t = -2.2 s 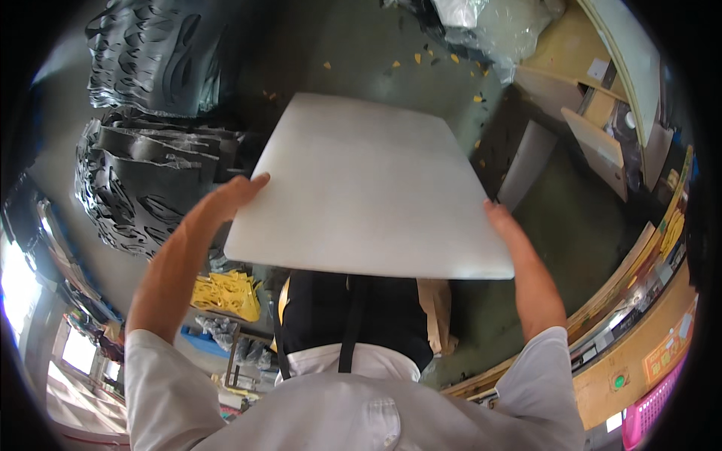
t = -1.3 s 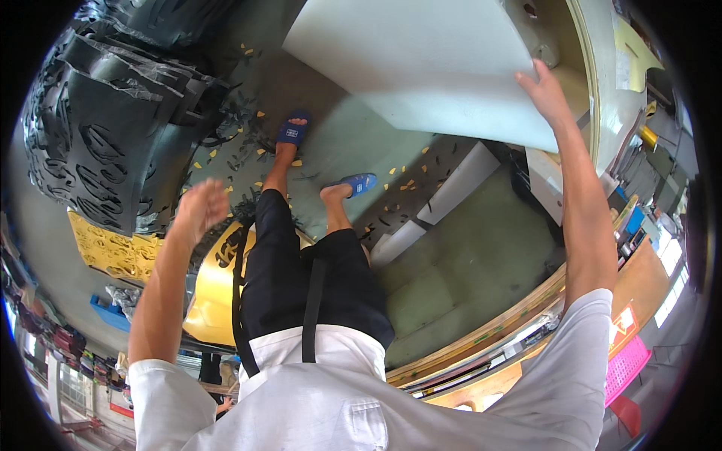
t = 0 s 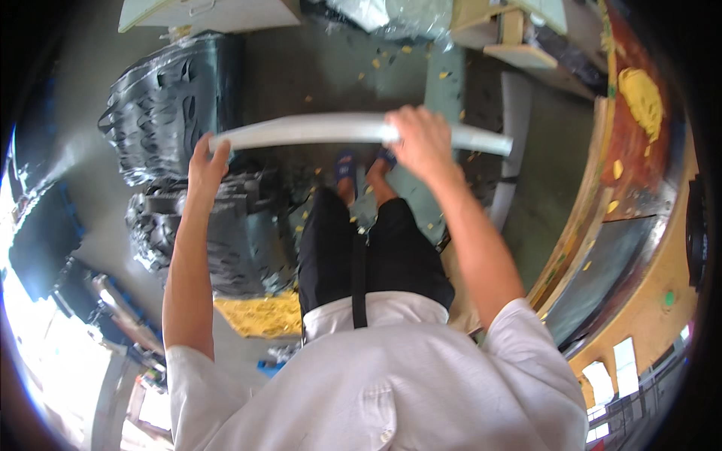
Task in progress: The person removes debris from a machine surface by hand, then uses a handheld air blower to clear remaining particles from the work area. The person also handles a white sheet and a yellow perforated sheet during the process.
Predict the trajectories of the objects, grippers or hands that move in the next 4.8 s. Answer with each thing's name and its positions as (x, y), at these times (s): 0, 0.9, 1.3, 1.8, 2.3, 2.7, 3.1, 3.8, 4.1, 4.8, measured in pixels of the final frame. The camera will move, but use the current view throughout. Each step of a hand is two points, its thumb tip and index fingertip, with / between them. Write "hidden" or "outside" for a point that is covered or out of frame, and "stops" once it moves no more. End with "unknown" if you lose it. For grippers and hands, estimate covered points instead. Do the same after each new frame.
large white board: (355, 129) (362, 157) (355, 168) (366, 170) (363, 139) (353, 78) (348, 22) (376, 18) (363, 15) (358, 55)
left hand: (221, 141)/(216, 134) (228, 157)/(236, 169) (245, 167)/(243, 185) (237, 158)/(220, 177) (235, 126)/(212, 144) (213, 74)/(209, 79) (187, 57)/(195, 61) (316, 4)/outside outside (300, 63)/(312, 45)
right hand: (390, 140)/(390, 121) (434, 189)/(443, 162) (468, 200)/(462, 208) (457, 204)/(445, 201) (470, 171)/(462, 170) (475, 98)/(469, 97) (496, 47)/(475, 51) (362, 126)/(355, 124) (356, 248)/(353, 243) (321, 220)/(314, 222)

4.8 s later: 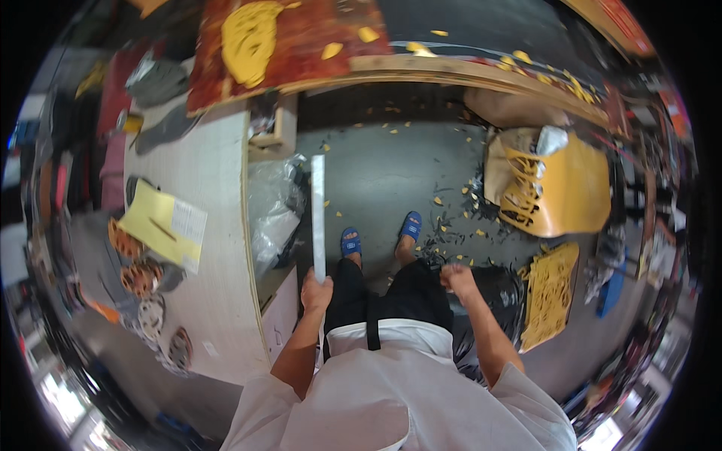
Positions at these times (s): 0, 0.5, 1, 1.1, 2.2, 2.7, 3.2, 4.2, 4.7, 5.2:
large white board: (319, 231) (345, 236) (356, 248) (367, 259) (573, 310) (552, 311) (577, 305) (618, 252) (626, 247) (636, 246)
left hand: (327, 278)/(314, 269) (336, 325)/(353, 324) (320, 330)/(330, 340) (308, 327)/(311, 339) (588, 248)/(577, 239) unknown
right hand: (441, 268)/(442, 273) (331, 158)/(344, 150) (377, 182)/(386, 180) (412, 202)/(420, 202) (561, 378)/(548, 389) (540, 379)/(524, 388) (563, 361)/(549, 368) (611, 289)/(604, 295) (619, 283)/(616, 279) (630, 277)/(625, 274)

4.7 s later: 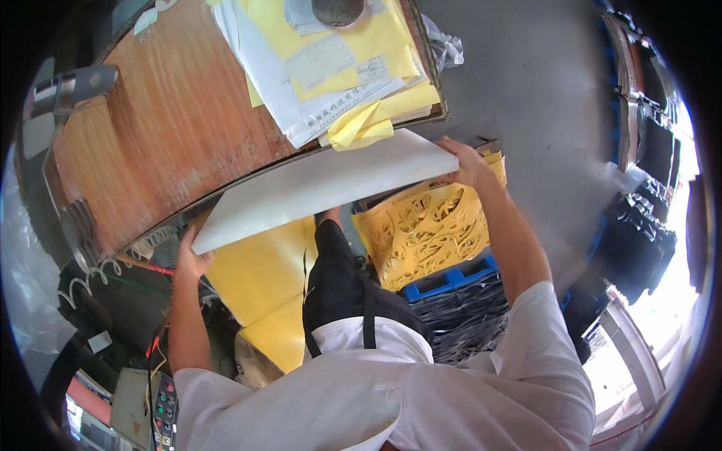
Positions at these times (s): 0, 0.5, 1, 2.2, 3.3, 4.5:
large white board: (327, 184) (294, 153) stops
left hand: (197, 225)/(211, 225) (238, 195)/(253, 199) (236, 199)/(217, 179) (260, 198)/(249, 194) (342, 253)/(353, 260) (451, 275)/(457, 271)
right hand: (439, 137)/(427, 148) (427, 154)/(414, 145) (424, 255)/(426, 253) (460, 194)/(457, 198) (453, 125)/(454, 129) (386, 153)/(391, 151)

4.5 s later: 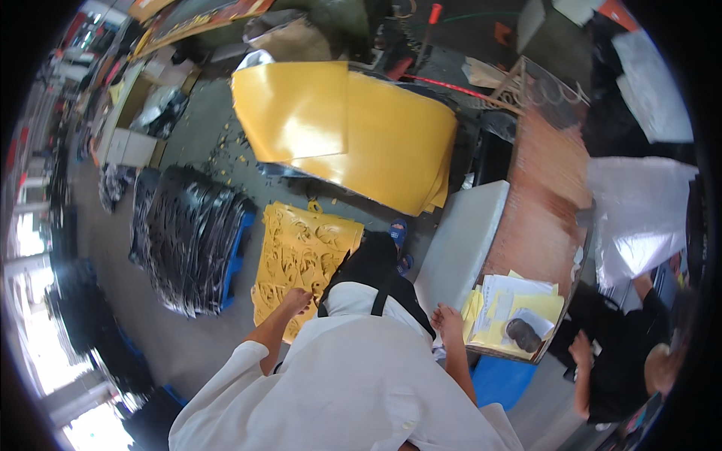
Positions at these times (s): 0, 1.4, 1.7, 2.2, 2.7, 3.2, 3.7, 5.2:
left hand: (312, 293)/(310, 299) (183, 218)/(187, 222) (194, 199)/(194, 205) (148, 104)/(150, 104) (158, 63)/(159, 65) (174, 30)/(173, 35) stops
right hand: (441, 305)/(438, 307) (245, 92)/(244, 97) (277, 140)/(276, 143) (201, 50)/(201, 53) (207, 21)/(212, 22) (208, 19)/(213, 23) (205, 22)/(212, 20) (211, 19)/(216, 17)

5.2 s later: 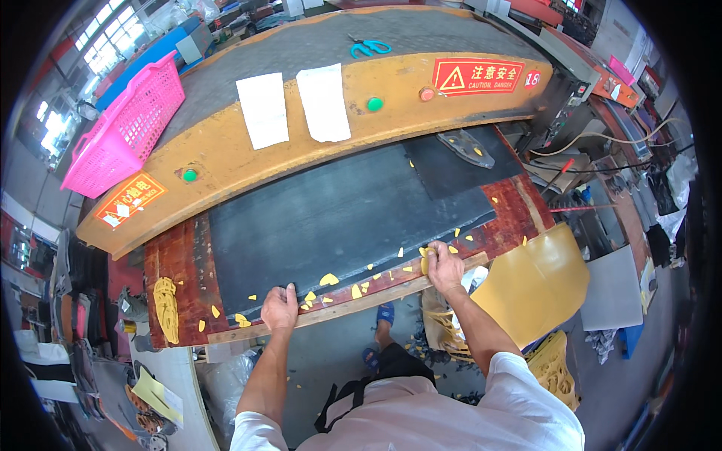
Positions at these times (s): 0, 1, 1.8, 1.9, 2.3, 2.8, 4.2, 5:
white printed paper slip: (324, 104) (324, 104) (324, 104) (324, 104) (332, 125) (388, 163) (560, 393) (611, 356)
left hand: (291, 286)/(287, 299) (289, 285)/(285, 298) (298, 115)/(285, 94) (306, 97)/(297, 68) (315, 107)/(314, 103) (370, 144)/(379, 141) (575, 388)/(568, 391) (608, 357)/(602, 362)
right hand: (432, 251)/(433, 244) (432, 250)/(428, 245) (428, 255)/(429, 239) (427, 256)/(430, 240) (429, 255)/(432, 240) (428, 255)/(433, 241) (555, 407)/(553, 402) (612, 356)/(606, 357)

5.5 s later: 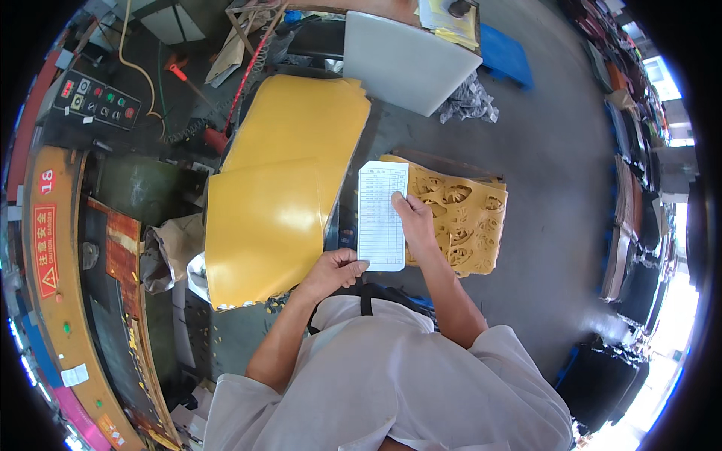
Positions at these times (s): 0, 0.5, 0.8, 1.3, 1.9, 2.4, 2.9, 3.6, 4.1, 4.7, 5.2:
white printed paper slip: (382, 215) (484, 157) (492, 37) outside outside outside hidden hidden hidden hidden hidden
left hand: (366, 264)/(364, 268) (384, 224)/(381, 237) (393, 154)/(391, 168) (430, 66)/(427, 74) (478, 32)/(479, 24) (471, 45)/(464, 47) (462, 49)/(456, 53) (458, 127)/(462, 128) (484, 149)/(481, 151) (486, 143)/(482, 143) (492, 136)/(489, 137)
right hand: (395, 195)/(389, 209) (439, 167)/(424, 170) (442, 115)/(431, 119) (460, 47)/(454, 51) (470, 31)/(465, 34) (471, 22)/(467, 27) (481, 49)/(483, 54) outside (480, 67)/(482, 72) (466, 3)/outside (467, 33)/(470, 37)

